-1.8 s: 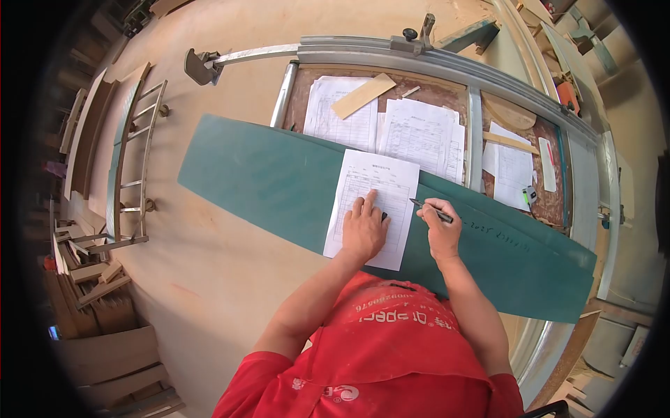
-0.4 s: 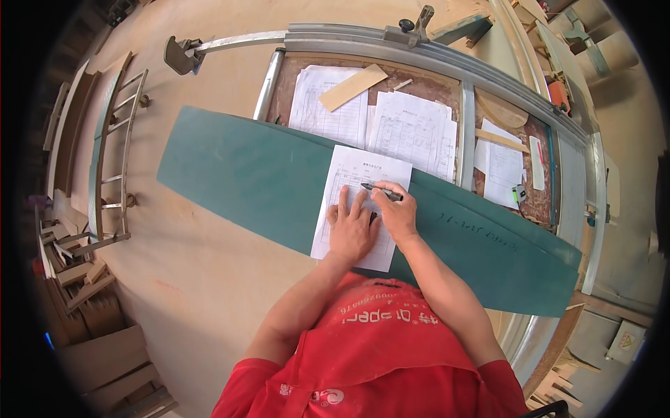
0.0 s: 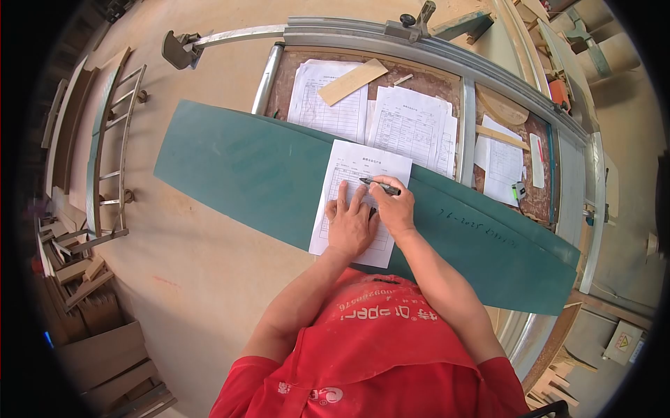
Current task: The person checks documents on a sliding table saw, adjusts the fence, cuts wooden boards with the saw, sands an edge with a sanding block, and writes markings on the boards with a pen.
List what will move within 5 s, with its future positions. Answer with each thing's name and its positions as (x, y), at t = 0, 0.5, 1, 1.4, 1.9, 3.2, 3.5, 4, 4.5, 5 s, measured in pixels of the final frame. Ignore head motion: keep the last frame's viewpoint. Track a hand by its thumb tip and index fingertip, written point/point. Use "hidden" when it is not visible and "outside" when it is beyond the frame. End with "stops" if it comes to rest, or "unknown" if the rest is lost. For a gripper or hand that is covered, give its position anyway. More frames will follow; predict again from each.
black marker pen: (380, 186) (434, 189) (489, 219) (488, 223) (494, 231) (483, 214) (488, 218) (496, 219) (502, 222) (507, 225)
printed white form sheet: (361, 203) (361, 203) (361, 203) (354, 204) (352, 214) stops
long green board: (370, 207) (370, 207) (394, 220) (400, 228) (393, 237) (389, 235) (392, 235) (395, 236) stops
left hand: (376, 216)/(367, 206) (375, 217)/(366, 211) (373, 221)/(364, 217) (317, 261)/(324, 258) (323, 256)/(333, 256) stops
right hand: (374, 186)/(375, 181) (424, 179)/(425, 172) (484, 214)/(490, 204) (484, 217)/(490, 209) (490, 220)/(489, 216) (477, 206)/(475, 205) (483, 211)/(480, 209) (491, 212)/(489, 210) (496, 215)/(494, 213) (502, 218)/(500, 216)

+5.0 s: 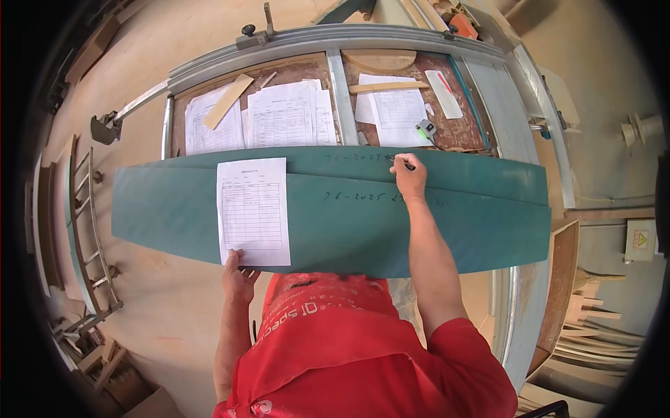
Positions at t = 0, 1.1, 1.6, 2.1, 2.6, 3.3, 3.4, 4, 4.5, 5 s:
black marker pen: (408, 165) (429, 166) (442, 165) (450, 169) (456, 166) (506, 237) (501, 237) (487, 219) (288, 258) (239, 267)
black pen cap: hidden hidden hidden hidden hidden hidden hidden hidden (263, 266) (223, 277)
printed white form sheet: (253, 211) (254, 209) (254, 210) (254, 209) (254, 209) (255, 201) stops
long green board: (322, 224) (331, 229) (331, 230) (332, 232) (333, 233) (318, 206) (318, 201) (314, 190) (302, 190) (302, 190)
left hand: (230, 253)/(243, 252) (230, 250)/(241, 252) (230, 250)/(242, 251) (229, 250)/(241, 253) (229, 251)/(241, 252) (233, 241)/(247, 241) (234, 238)/(248, 238) (241, 244)/(254, 243) (262, 275)/(270, 269) (219, 282)/(226, 281)
right hand: (398, 159)/(396, 159) (421, 160)/(419, 160) (434, 159)/(431, 159) (442, 162)/(439, 162) (450, 160)/(447, 160) (508, 228)/(511, 229) (502, 230)/(507, 231) (485, 208)/(492, 208) (291, 231)/(282, 257) (236, 241)/(238, 267)

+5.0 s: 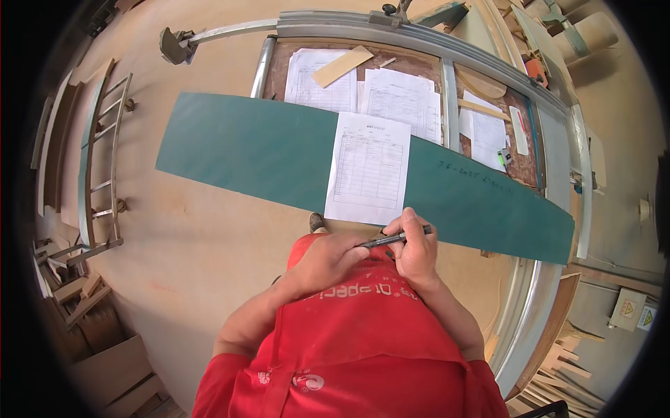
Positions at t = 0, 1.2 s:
black marker pen: (398, 237) (456, 121)
black pen cap: (366, 245) (458, 111)
printed white form sheet: (368, 168) (369, 154)
left hand: (365, 250)/(364, 249) (354, 197)/(340, 193)
right hand: (409, 211)/(393, 237) (445, 135)/(452, 119)

